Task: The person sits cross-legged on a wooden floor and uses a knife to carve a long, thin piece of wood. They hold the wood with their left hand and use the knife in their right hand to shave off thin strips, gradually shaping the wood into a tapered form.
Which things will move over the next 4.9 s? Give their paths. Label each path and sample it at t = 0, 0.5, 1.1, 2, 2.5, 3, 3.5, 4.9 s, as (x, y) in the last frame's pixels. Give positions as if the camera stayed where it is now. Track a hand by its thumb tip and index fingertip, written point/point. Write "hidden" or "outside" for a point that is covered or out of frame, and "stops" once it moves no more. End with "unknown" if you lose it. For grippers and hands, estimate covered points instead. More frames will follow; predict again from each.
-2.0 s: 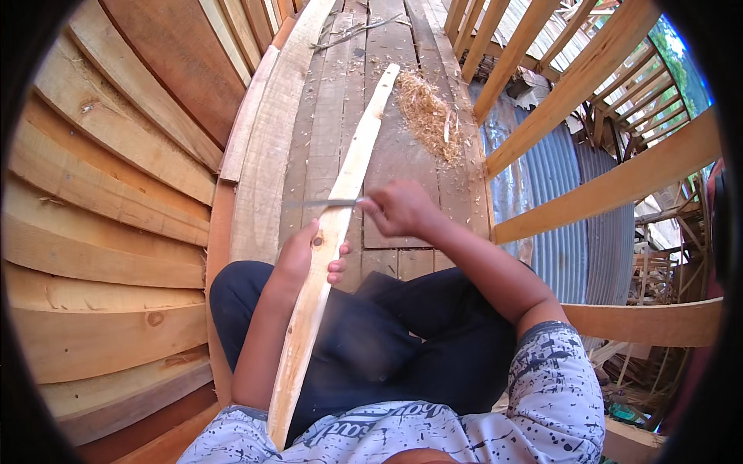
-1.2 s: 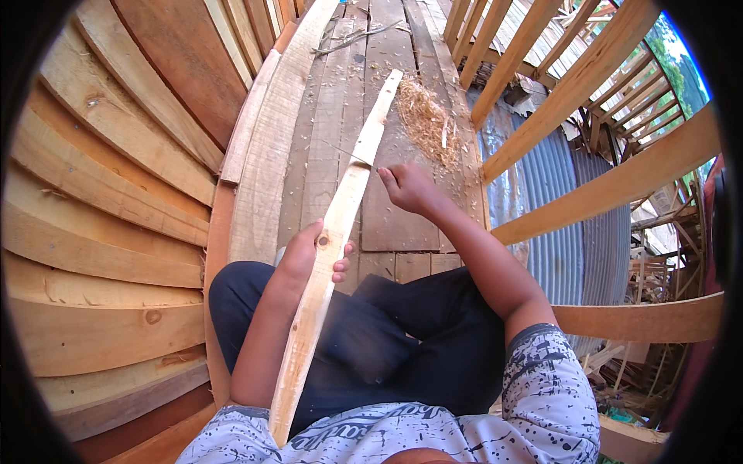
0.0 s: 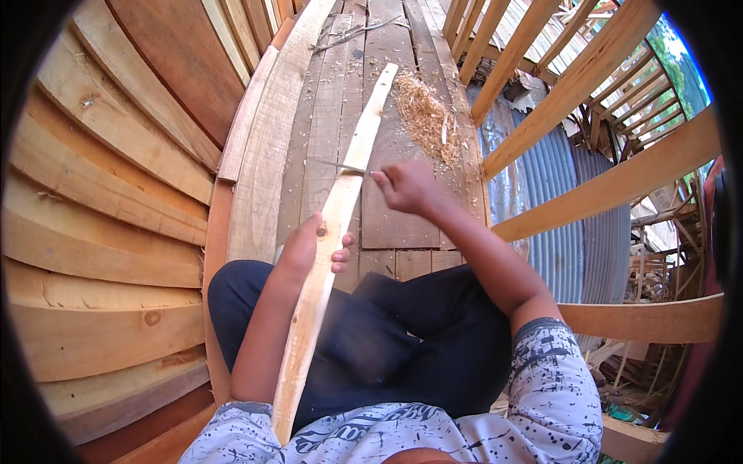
long tapered wooden stick: (330, 234) (332, 244) (333, 245) (332, 242) (331, 241) (327, 243) (311, 229) (324, 235)
metal carving knife: (358, 171) (365, 174) (360, 182) (357, 192) (355, 194) (361, 175) (338, 195) (334, 216)
left hand: (320, 216)/(345, 220) (322, 221)/(350, 229) (325, 223)/(351, 232) (324, 216)/(353, 226) (322, 216)/(349, 223) (317, 220)/(344, 228) (303, 203)/(325, 210) (307, 220)/(339, 239)
right hand: (374, 178)/(391, 186) (376, 174)/(391, 184) (374, 186)/(390, 190) (375, 176)/(388, 184) (374, 178)/(387, 182) (375, 178)/(388, 187) (356, 198)/(374, 204) (353, 216)/(372, 217)

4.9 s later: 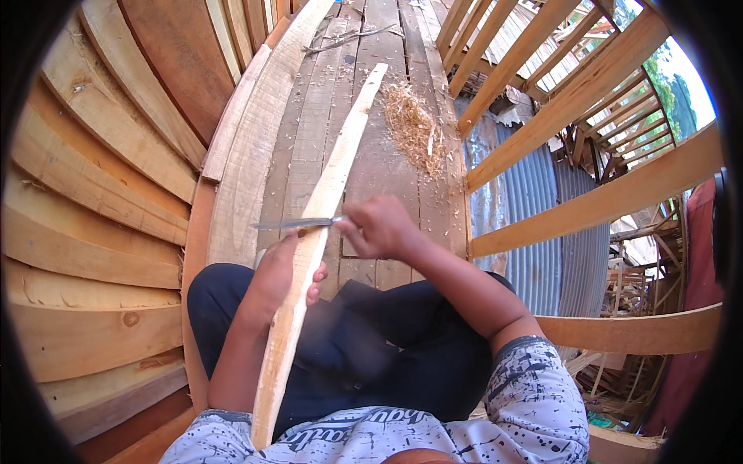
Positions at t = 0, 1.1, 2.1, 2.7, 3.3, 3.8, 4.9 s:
metal carving knife: (319, 222) (322, 215) (336, 182) (355, 179) (345, 181) (336, 188) (342, 168)
left hand: (293, 226)/(324, 246) (295, 225)/(311, 248) (293, 226)/(309, 250) (310, 235)/(324, 258) (291, 227)/(319, 243) (284, 228)/(316, 246) (296, 229)/(318, 250)
right hand: (339, 223)/(357, 225) (341, 207)/(356, 209) (347, 199)/(361, 197) (365, 179)/(373, 184) (356, 183)/(367, 185) (347, 192)/(359, 196) (354, 181)/(366, 186)

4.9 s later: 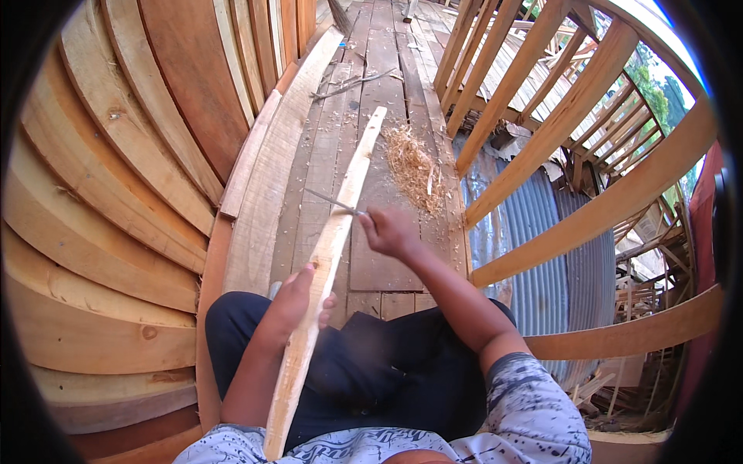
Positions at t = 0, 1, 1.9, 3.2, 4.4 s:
long tapered wooden stick: (324, 268) (339, 278) (327, 265) (326, 267) (335, 275)
metal carving knife: (348, 209) (389, 181) (352, 225) (349, 220) (370, 204)
left hand: (308, 262)/(328, 281) (329, 275)/(344, 293) (309, 257)/(339, 272) (306, 259)/(334, 275) (321, 266)/(348, 286)
right hand: (359, 220)/(370, 224) (393, 197)/(400, 204) (362, 228)/(375, 230) (351, 230)/(367, 231) (380, 204)/(391, 212)

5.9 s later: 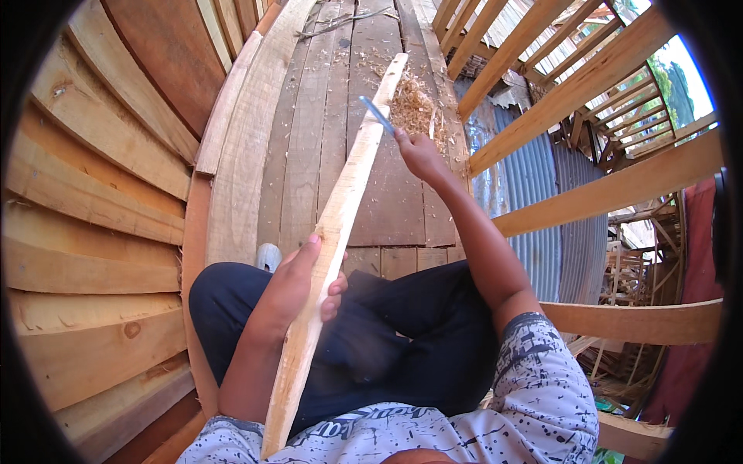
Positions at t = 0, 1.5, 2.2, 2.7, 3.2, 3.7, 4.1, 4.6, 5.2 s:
long tapered wooden stick: (330, 240) (328, 234) (324, 233) (321, 233) (322, 232) (319, 230) (316, 230) (318, 234) (316, 236)
metal carving knife: (385, 123) (355, 141) (364, 133) (357, 140) (355, 139) (354, 141) (321, 185) (335, 170) (323, 193)
left hand: (315, 233)/(343, 260) (311, 230)/(344, 253) (305, 230)/(339, 252) (304, 228)/(337, 250) (302, 228)/(335, 247) (300, 227)/(336, 247) (295, 224)/(332, 243) (303, 230)/(328, 253) (302, 231)/(325, 251)
right hand: (390, 135)/(401, 166) (375, 143)/(391, 174) (373, 144)/(390, 176) (366, 151)/(377, 181) (363, 154)/(373, 185) (364, 155)/(377, 189) (349, 177)/(363, 204) (358, 170)/(377, 198) (349, 188)/(366, 215)

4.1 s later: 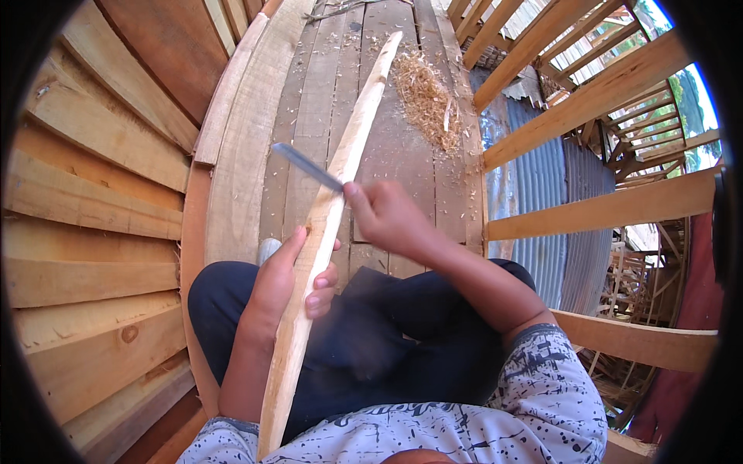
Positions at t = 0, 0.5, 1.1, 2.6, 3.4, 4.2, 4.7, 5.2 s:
long tapered wooden stick: (320, 230) (323, 234) (320, 237) (324, 232) (323, 235) (239, 108) (236, 35) (207, 108)
metal carving knife: (326, 179) (342, 163) (329, 188) (371, 143) (335, 189) (432, 121) (437, 120) (394, 184)
left hand: (298, 223)/(337, 244) (306, 230)/(332, 255) (305, 231)/(330, 252) (298, 225)/(339, 242) (297, 220)/(341, 241) outside/(308, 28) outside (152, 97)/(210, 75)
right hand: (357, 172)/(372, 199) (368, 163)/(386, 193) (357, 184)/(374, 211) (376, 157)/(389, 191) (357, 192)/(371, 220) (447, 132)/(442, 158) (450, 131)/(444, 157) (414, 190)/(410, 181)

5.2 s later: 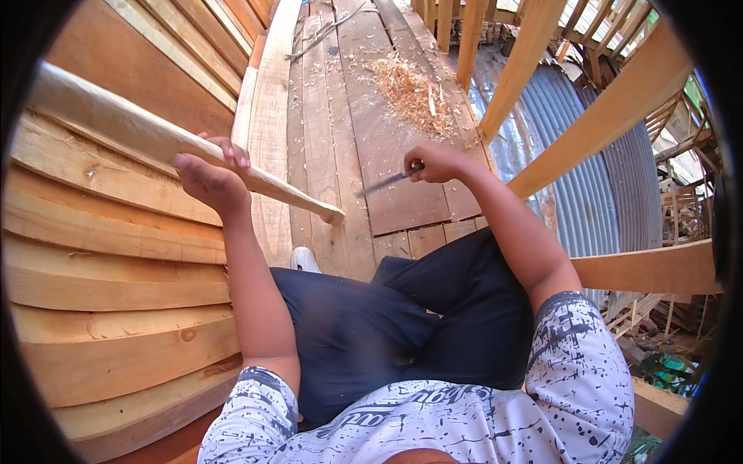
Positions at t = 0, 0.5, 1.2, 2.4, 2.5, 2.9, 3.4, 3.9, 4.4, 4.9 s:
long tapered wooden stick: (209, 159) (193, 159) (181, 177) (188, 175) (190, 173) (193, 172) (197, 171) (196, 172) (200, 170) (202, 168)
metal carving knife: (396, 177) (367, 185) (374, 206) (393, 214) (398, 182) (415, 176) (425, 128) (415, 179) (405, 139) (398, 155)
left hand: (170, 161)/(206, 137) (152, 163)/(191, 138) (133, 181)/(165, 157) (142, 180)/(174, 152) (142, 179)/(174, 150) (145, 178)/(179, 149) (148, 176)/(184, 148) (149, 176)/(183, 149) (152, 174)/(186, 146) (153, 172)/(188, 144)
right hand: (415, 177)/(411, 171) (389, 181)/(380, 179) (385, 205)/(374, 200) (409, 199)/(397, 200) (408, 180)/(399, 176) (436, 169)/(426, 162) (442, 148)/(436, 140) (432, 163)/(423, 156) (418, 152)/(411, 145) (409, 162)/(401, 154)

